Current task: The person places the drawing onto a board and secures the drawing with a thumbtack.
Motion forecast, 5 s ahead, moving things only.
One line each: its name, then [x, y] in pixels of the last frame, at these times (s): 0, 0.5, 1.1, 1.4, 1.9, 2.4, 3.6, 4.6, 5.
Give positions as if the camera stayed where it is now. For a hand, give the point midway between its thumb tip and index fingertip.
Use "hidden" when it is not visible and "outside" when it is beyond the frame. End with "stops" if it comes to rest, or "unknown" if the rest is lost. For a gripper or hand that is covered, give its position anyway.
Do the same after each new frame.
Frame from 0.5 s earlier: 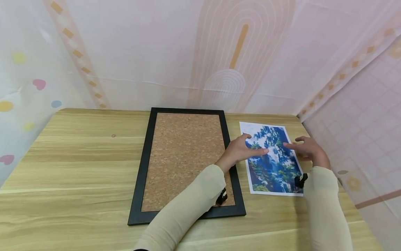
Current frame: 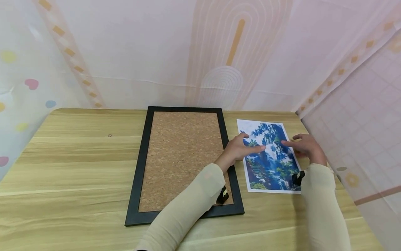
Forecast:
landscape drawing on white paper: [271, 155] [271, 156] [272, 155] [274, 153] [276, 154] [274, 154] [275, 151] [276, 145] [277, 145]
left hand: [246, 140] [246, 141] [246, 142] [242, 139] [241, 139] [234, 140] [234, 135] stops
right hand: [278, 140] [278, 143] [278, 140] [278, 138] [282, 136] [283, 136] [289, 133] [295, 128] [296, 129]

